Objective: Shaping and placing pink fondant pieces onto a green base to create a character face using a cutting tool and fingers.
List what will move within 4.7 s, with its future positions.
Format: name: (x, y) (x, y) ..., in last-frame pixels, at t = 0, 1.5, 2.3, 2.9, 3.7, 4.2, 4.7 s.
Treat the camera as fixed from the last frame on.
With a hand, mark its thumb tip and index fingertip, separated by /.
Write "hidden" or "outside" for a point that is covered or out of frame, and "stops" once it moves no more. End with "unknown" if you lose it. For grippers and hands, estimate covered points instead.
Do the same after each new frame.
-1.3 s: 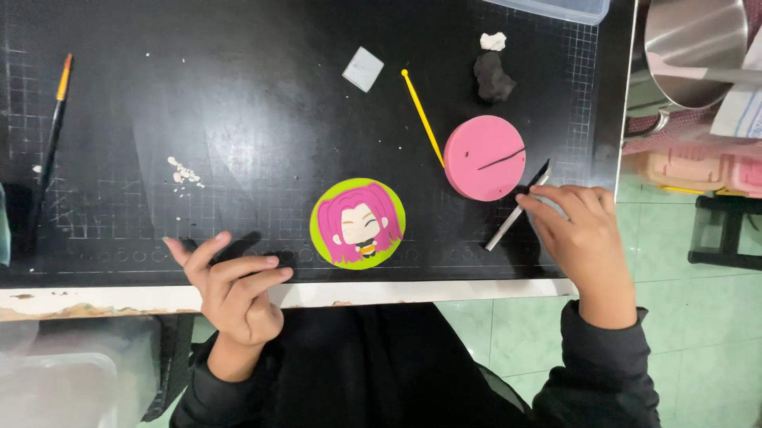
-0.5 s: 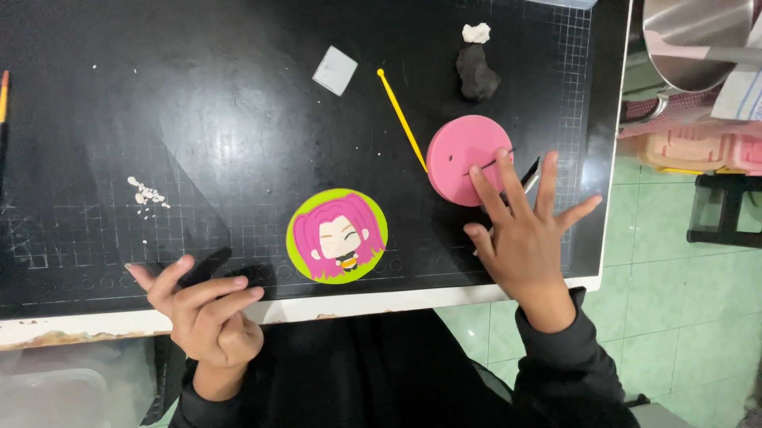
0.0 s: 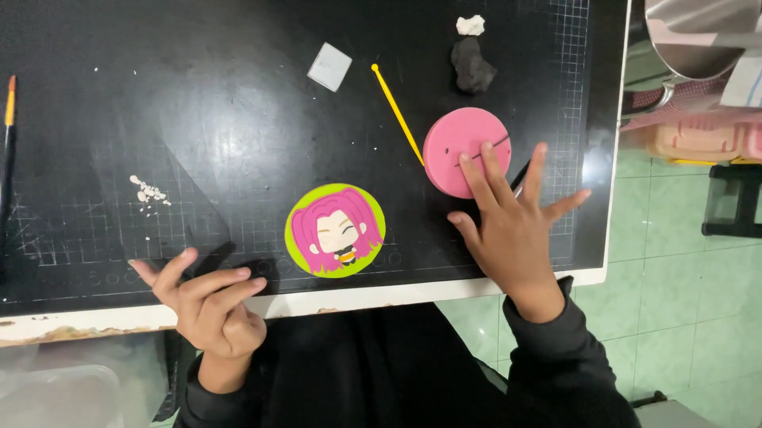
silver craft knife: (519, 189) (519, 189) (519, 189) (519, 189) (519, 189) (551, 221) (529, 204)
right hand: (451, 208)/(464, 157) (452, 216)/(469, 165) (446, 215)/(455, 162) (440, 224)/(451, 172) (529, 190)/(515, 169) (542, 219)/(549, 223) (501, 206)/(516, 213)

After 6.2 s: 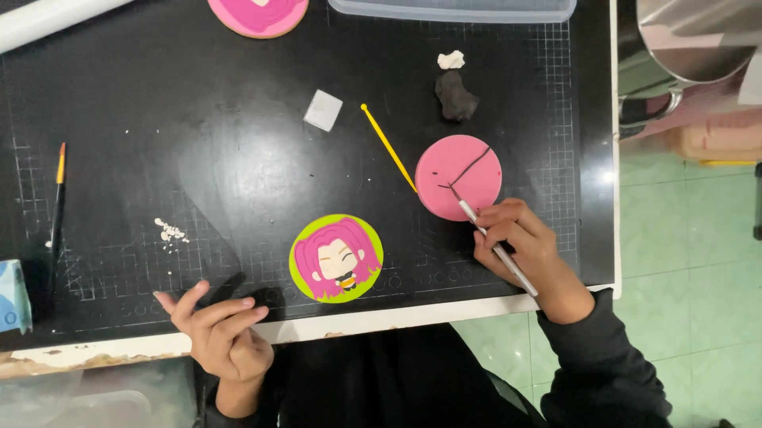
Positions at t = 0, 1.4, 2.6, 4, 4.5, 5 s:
silver craft knife: (495, 245) (446, 238) stops
short thin black fondant piece: (444, 185) hidden (431, 198) stops
right hand: (476, 233)/(487, 246) (428, 237)/(440, 179) (446, 206)/(445, 182) (432, 258)/(439, 207) (413, 235)/(436, 183) (421, 248)/(435, 197)

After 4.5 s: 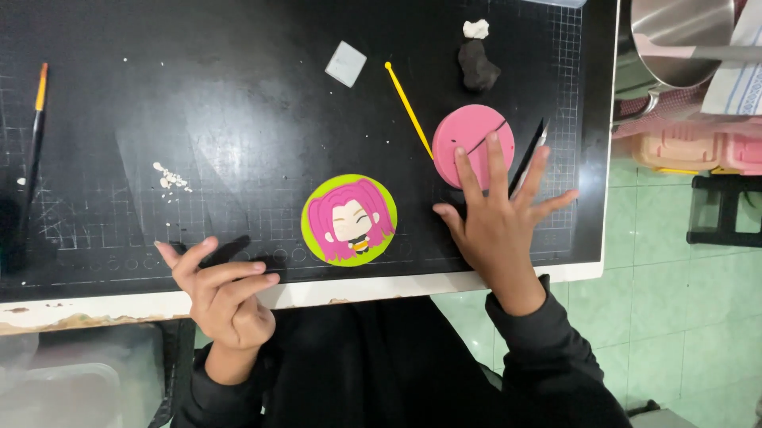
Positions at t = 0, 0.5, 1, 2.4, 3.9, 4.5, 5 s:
short thin black fondant piece: (457, 160) (457, 160) (457, 160) (457, 160) (456, 164) (356, 231) (337, 235)
left hand: (236, 294)/(276, 280) (239, 291)/(278, 278) (237, 295)/(275, 282) (237, 295)/(274, 280) (241, 290)/(280, 277) (241, 296)/(285, 286) (251, 289)/(295, 274)
right hand: (429, 201)/(457, 150) (433, 216)/(456, 163) (454, 187)/(467, 141) (447, 193)/(457, 148) (465, 159)/(465, 158) (366, 235)/(367, 233) (361, 235)/(352, 237)

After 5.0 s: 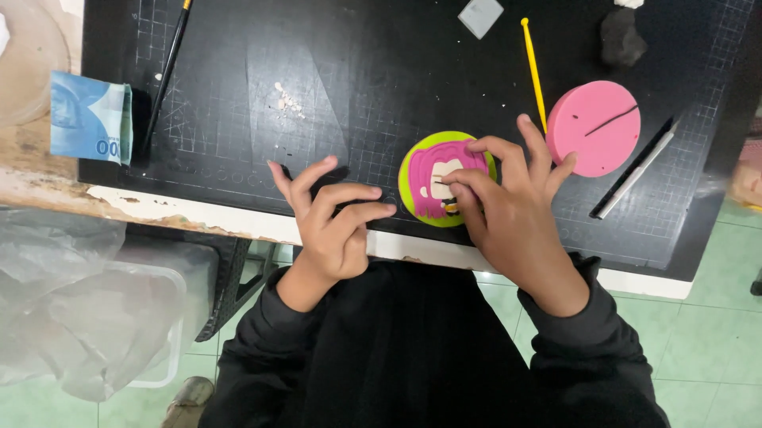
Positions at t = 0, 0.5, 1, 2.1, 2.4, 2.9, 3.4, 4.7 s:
left hand: (352, 216)/(392, 212) (391, 193)/(420, 175) (401, 192)/(431, 179) (399, 195)/(424, 186) (399, 195)/(421, 186) (396, 196)/(419, 181) (407, 197)/(430, 188) (401, 198)/(424, 180)
right hand: (464, 188)/(452, 189) (466, 187)/(450, 188) (470, 191)/(443, 185) (473, 194)/(456, 187) (473, 198)/(444, 185) (468, 199)/(439, 188) (472, 197)/(450, 183) (486, 196)/(449, 174)

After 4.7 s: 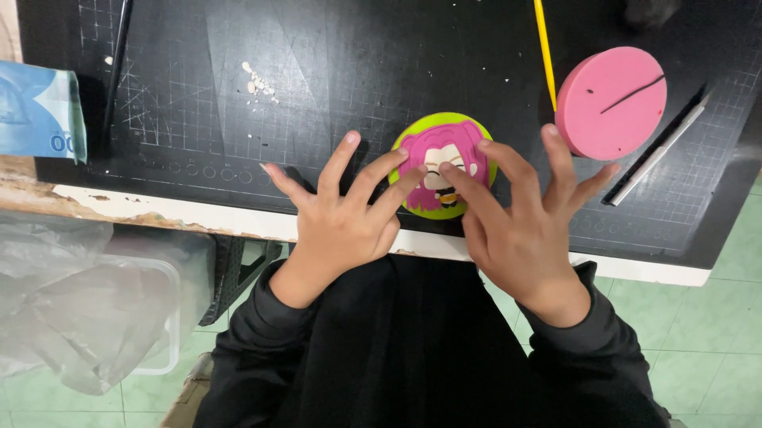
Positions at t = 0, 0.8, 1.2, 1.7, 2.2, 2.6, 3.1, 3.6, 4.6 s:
left hand: (389, 194)/(414, 172) (393, 196)/(418, 171) (376, 196)/(407, 171) (367, 198)/(408, 182) (374, 200)/(409, 185) (370, 201)/(408, 194) (374, 197)/(405, 193) (385, 188)/(405, 187) (437, 232)/(427, 142)
right hand: (484, 188)/(441, 167) (464, 195)/(449, 172) (469, 218)/(460, 199) (449, 240)/(431, 195) (451, 244)/(433, 198) (484, 228)/(473, 174) (489, 217)/(467, 186) (481, 212)/(460, 182) (692, 143)/(685, 114)

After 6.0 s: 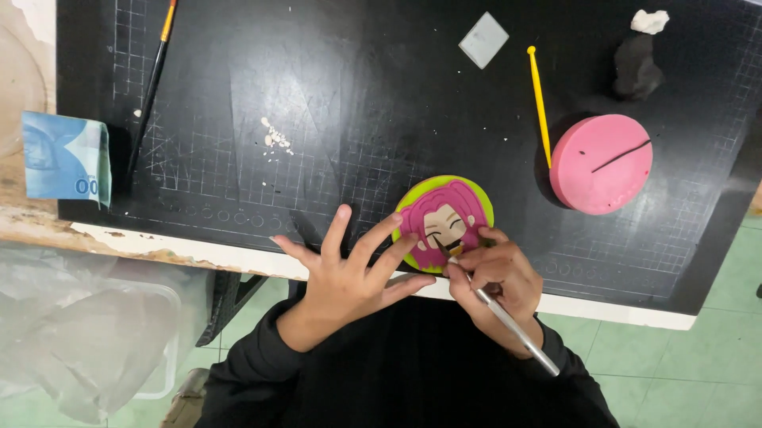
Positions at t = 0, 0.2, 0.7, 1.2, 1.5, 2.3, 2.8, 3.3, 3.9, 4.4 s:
silver craft knife: (500, 311) (490, 314) (484, 316) (483, 314) (484, 313) (490, 313) (493, 310) (488, 311) (491, 313) (522, 311)
left hand: (442, 281)/(412, 231) (441, 284)/(413, 231) (440, 286)/(416, 229) (440, 285)/(416, 230) (439, 285)/(414, 232) (443, 288)/(414, 232) (429, 266)/(410, 239) (430, 270)/(410, 241) (428, 268)/(409, 242) (395, 272)/(377, 269)
right hand: (449, 268)/(472, 283) (440, 269)/(464, 285) (436, 268)/(460, 287) (435, 265)/(457, 286) (436, 263)/(458, 286) (436, 272)/(461, 287) (440, 267)/(464, 280) (436, 267)/(459, 280) (436, 272)/(460, 287) (494, 307)/(495, 280)

